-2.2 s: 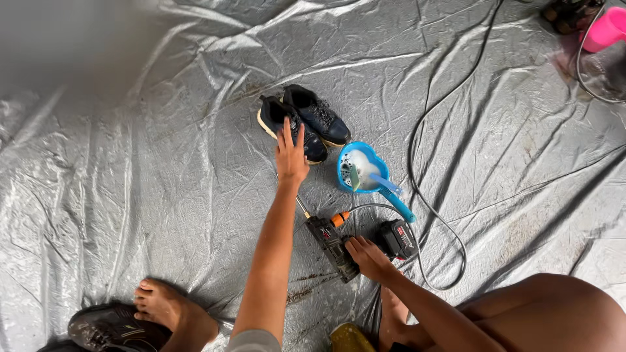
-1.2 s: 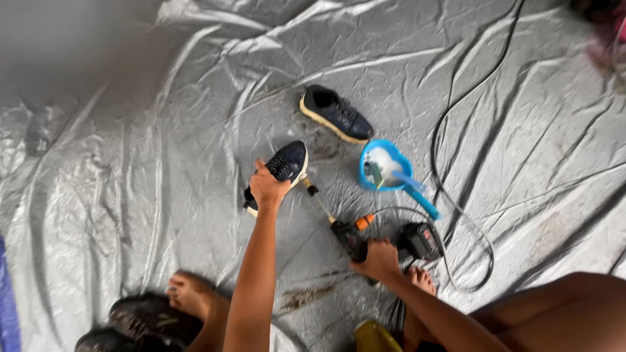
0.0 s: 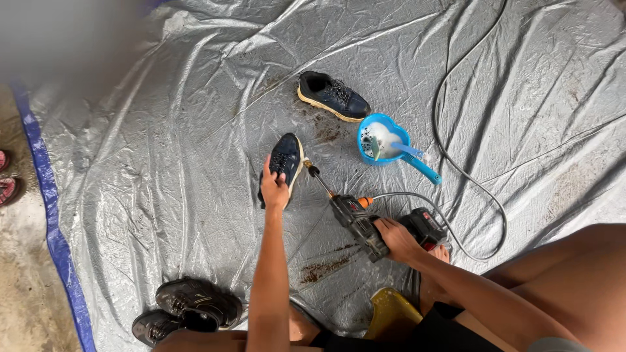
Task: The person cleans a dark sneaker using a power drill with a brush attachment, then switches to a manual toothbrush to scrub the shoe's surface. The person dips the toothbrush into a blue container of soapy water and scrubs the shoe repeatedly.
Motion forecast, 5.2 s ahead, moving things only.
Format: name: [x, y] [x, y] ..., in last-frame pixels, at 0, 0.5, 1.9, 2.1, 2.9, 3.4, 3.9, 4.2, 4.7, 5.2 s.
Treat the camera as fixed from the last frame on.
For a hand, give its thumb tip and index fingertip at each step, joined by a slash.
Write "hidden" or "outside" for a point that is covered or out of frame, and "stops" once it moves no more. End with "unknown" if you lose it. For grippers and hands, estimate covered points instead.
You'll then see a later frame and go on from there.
navy sneaker with cream sole: [282, 168] [271, 157] [272, 153] [272, 153] [269, 158] [262, 150] [273, 149] [282, 147] stops
black cordless pressure washer gun: [370, 228] [352, 232] [342, 245] [337, 249] [340, 236] [353, 233] [347, 236] [343, 243] [345, 239] [344, 226]
left hand: [283, 173]/[269, 152] [267, 167]/[248, 143] [259, 170]/[263, 153] [254, 171]/[262, 165] [251, 171]/[254, 169] [257, 158]/[253, 146] [262, 147]/[271, 141] [270, 157]/[279, 133] [275, 166]/[279, 139] [272, 169]/[279, 141]
right hand: [377, 247]/[372, 222] [352, 259]/[355, 239] [363, 265]/[348, 237] [359, 271]/[344, 242] [359, 259]/[347, 232] [371, 261]/[362, 228] [371, 263]/[359, 240] [369, 267]/[352, 237] [371, 268]/[354, 234] [369, 243]/[352, 219]

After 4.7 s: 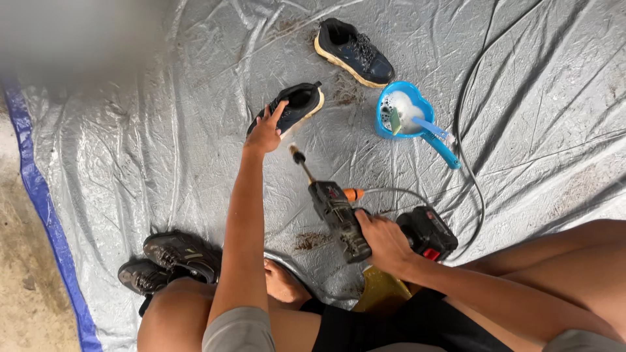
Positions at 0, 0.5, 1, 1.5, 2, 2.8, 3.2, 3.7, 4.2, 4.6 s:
navy sneaker with cream sole: [288, 111] [287, 113] [288, 113] [278, 117] [273, 116] stops
black cordless pressure washer gun: [352, 223] [351, 207] [358, 208] [362, 213] [363, 205] [365, 202] [363, 205] [365, 200] [365, 208] [370, 213]
left hand: [279, 130]/[286, 98] [275, 133]/[285, 101] [285, 119]/[285, 112] [284, 138]/[284, 117] [279, 126]/[279, 118] [278, 125]/[281, 124] [289, 135]/[282, 125] [287, 136]/[283, 132] [270, 122]/[274, 118] [313, 112]/[289, 114]
right hand: [370, 250]/[357, 214] [370, 224]/[357, 197] [385, 228]/[366, 204] [387, 238]/[370, 205] [384, 224]/[370, 197] [386, 222]/[373, 194] [380, 221]/[368, 196] [384, 219]/[372, 191] [390, 226]/[374, 201] [397, 234]/[380, 205]

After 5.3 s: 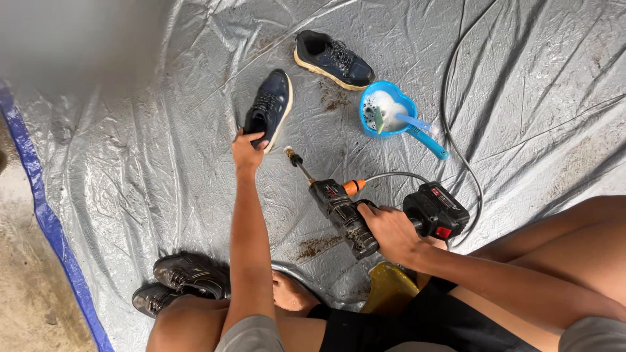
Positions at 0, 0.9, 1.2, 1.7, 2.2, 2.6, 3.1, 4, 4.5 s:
navy sneaker with cream sole: [269, 110] [279, 121] [272, 143] [273, 145] stops
black cordless pressure washer gun: [356, 218] [346, 200] [342, 198] [349, 191] [348, 194] [342, 201] [335, 202] [340, 208] [344, 216]
left hand: [267, 141]/[264, 130] [288, 157]/[273, 139] [302, 168]/[296, 150] [279, 147]/[267, 141] [272, 146]/[270, 146] [272, 147]/[271, 145] [275, 150]/[270, 147] [274, 149]/[273, 146] [265, 147]/[269, 142]
right hand: [381, 235]/[363, 210] [366, 218]/[352, 197] [364, 215]/[347, 193] [369, 200]/[356, 185] [367, 205]/[352, 188] [359, 211]/[347, 198] [361, 215]/[340, 196] [355, 215]/[342, 200] [367, 232]/[351, 213]

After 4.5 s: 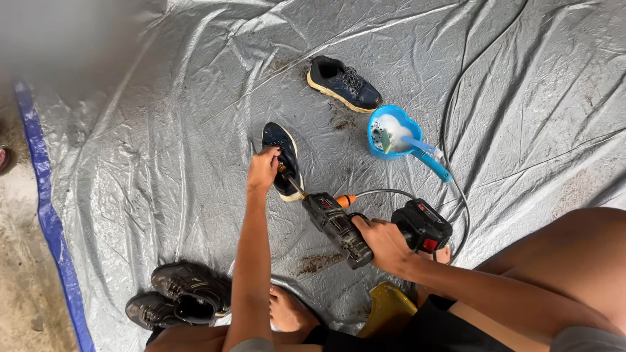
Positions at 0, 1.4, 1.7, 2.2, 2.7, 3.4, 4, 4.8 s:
navy sneaker with cream sole: [283, 161] [266, 160] [266, 139] [258, 144] [276, 132] stops
black cordless pressure washer gun: [350, 229] [367, 225] [370, 229] [370, 241] [364, 236] [362, 230] [371, 212] [371, 210]
left hand: [275, 158]/[279, 154] [261, 148]/[251, 151] [256, 148]/[241, 126] [236, 148]/[233, 134] [279, 147]/[261, 143] [267, 145]/[252, 130] stops
right hand: [372, 246]/[357, 226] [384, 246]/[374, 225] [382, 247]/[375, 228] [390, 255]/[375, 229] [386, 252]/[369, 227] [391, 249]/[370, 224] [383, 226]/[381, 213] [386, 223]/[381, 211]

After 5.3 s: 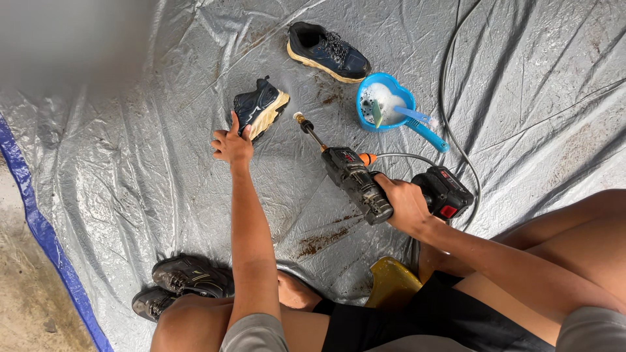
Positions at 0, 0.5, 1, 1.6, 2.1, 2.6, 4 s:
black cordless pressure washer gun: [368, 186] [367, 185] [366, 184] [354, 209] [347, 219] [349, 204] [359, 185]
right hand: [382, 201]/[378, 186] [381, 201]/[376, 184] [380, 201]/[374, 184] [369, 224]/[358, 208] [371, 233]/[352, 211] [360, 219]/[353, 202] [370, 200]/[366, 183]

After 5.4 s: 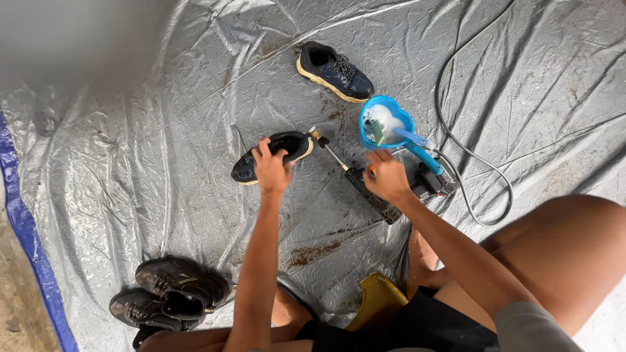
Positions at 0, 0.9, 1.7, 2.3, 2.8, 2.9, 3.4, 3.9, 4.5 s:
navy sneaker with cream sole: [273, 156] [289, 182] [288, 186] [288, 184] [293, 187] [293, 191] [299, 189] [296, 172] [302, 180]
light blue scrub brush: [410, 136] hidden [390, 134] [384, 128] [395, 135] [395, 136] [391, 134] [378, 137] [357, 142]
left hand: [291, 164]/[284, 157] [304, 176]/[290, 169] [292, 183]/[286, 185] [296, 181]/[286, 178] [294, 185]/[285, 183] [293, 188]/[288, 185] [311, 191]/[285, 172] [297, 176]/[299, 155] [297, 176]/[290, 169]
right hand: [370, 169]/[365, 158] [361, 135]/[374, 147] [398, 133]/[402, 125] [394, 136]/[396, 132] [397, 136]/[397, 134] [403, 129]/[402, 129] [394, 136]/[392, 135] [394, 143]/[396, 142] [383, 144]/[378, 139]

